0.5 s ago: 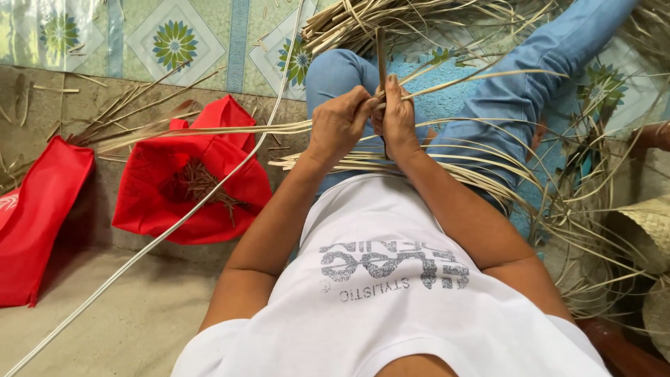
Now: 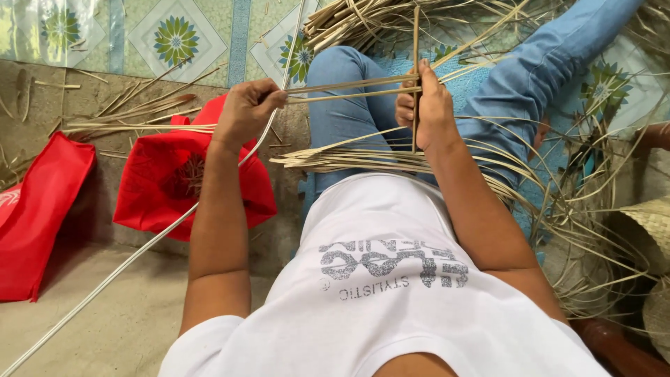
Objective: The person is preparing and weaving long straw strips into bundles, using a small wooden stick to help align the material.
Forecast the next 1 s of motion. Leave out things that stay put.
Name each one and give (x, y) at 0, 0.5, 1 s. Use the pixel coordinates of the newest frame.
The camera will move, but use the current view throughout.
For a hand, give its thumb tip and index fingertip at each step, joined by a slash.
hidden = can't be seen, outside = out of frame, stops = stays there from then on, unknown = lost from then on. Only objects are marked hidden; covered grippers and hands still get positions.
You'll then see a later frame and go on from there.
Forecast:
small wooden stick: (416, 80) (393, 79) (425, 75)
small bunch of long straw strips: (351, 89) (387, 94) (362, 85)
left hand: (285, 96)/(285, 105) (387, 101)/(377, 107) (303, 92)/(304, 101)
right hand: (427, 60)/(413, 80) (405, 71)/(386, 91) (438, 55)/(424, 79)

